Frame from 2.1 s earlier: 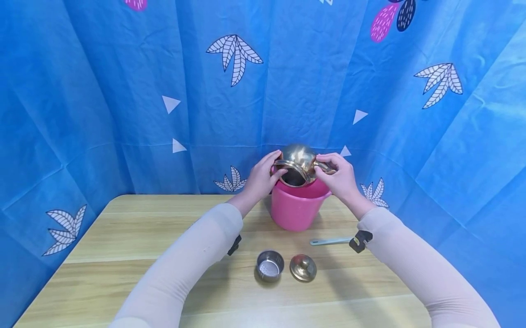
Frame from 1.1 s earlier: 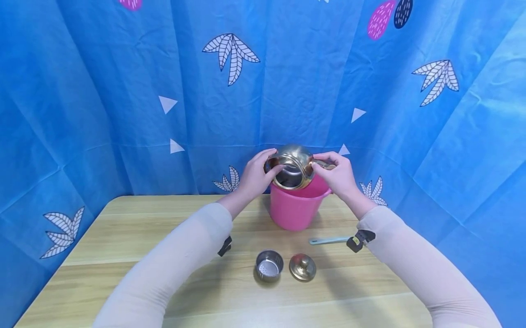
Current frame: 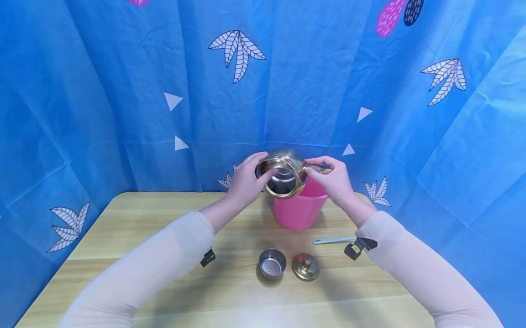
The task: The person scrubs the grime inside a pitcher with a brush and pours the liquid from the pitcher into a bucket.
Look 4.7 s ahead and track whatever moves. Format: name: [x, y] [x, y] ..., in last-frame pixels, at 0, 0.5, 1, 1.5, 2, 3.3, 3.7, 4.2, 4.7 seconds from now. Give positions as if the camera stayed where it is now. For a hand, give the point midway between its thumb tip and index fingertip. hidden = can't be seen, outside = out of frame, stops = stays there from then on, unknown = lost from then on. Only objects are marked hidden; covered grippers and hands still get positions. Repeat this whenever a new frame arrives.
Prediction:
gold metal teapot: [284, 174] [272, 181] [264, 189] [254, 200] [245, 211] [228, 229] [224, 232] [220, 235] [217, 238]
left hand: [269, 162] [258, 169] [250, 177] [239, 187] [229, 197] [213, 215] unknown
right hand: [303, 165] [292, 172] [283, 180] [273, 188] [263, 199] [246, 216] [242, 219] [238, 222] [235, 224]

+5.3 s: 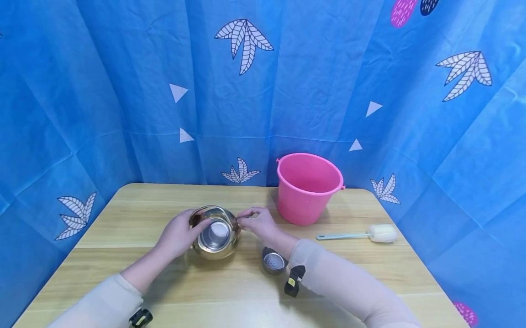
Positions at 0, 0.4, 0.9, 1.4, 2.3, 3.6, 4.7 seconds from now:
left hand: [203, 219] [201, 218] [197, 216] [195, 215] [194, 216] [192, 219] [189, 212]

